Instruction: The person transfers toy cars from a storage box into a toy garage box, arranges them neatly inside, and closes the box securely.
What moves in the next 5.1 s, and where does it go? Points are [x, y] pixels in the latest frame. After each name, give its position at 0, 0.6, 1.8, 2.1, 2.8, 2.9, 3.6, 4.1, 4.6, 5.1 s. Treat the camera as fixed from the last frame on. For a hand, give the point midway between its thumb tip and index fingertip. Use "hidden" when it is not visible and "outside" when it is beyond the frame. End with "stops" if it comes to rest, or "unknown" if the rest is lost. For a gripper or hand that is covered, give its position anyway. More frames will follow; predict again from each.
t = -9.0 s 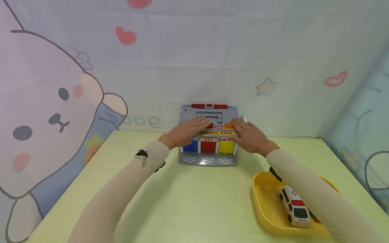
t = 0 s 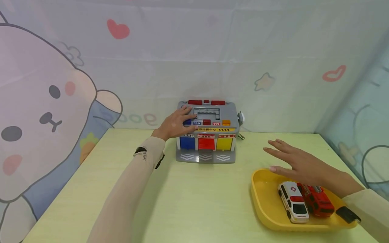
right hand: [260, 157] [272, 162] [288, 176] [289, 184] [295, 198] [295, 200] [301, 205] stops

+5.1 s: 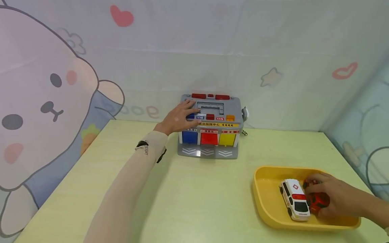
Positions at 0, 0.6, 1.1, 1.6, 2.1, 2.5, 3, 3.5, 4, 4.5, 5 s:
red toy fire truck: [317, 197] [318, 181] [296, 168] [270, 164] [249, 167] [237, 169] [223, 171] [218, 170] [213, 168] [210, 166] [209, 162]
right hand: [303, 202] [304, 187] [284, 176] [261, 173] [244, 173] [232, 175] [219, 177] [214, 176] [210, 175] [207, 172] [205, 165]

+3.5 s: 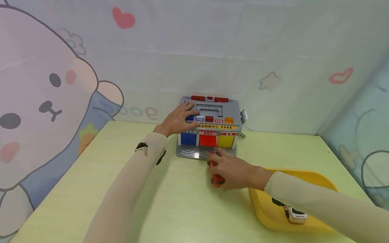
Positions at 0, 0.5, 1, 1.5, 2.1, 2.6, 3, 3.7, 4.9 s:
red toy fire truck: [216, 172] [212, 170] [209, 167] [208, 164] [207, 161] [205, 159] [205, 157] stops
right hand: [213, 178] [209, 176] [205, 174] [203, 167] [203, 164] [201, 161] [199, 157] [204, 159] [209, 158]

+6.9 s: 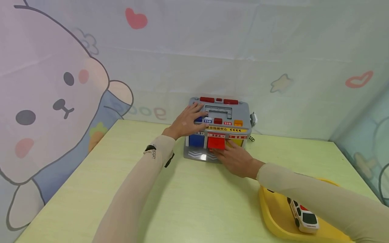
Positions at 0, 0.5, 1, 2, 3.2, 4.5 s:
right hand: [216, 155] [221, 156] [221, 156] [205, 165] [213, 160] [213, 160]

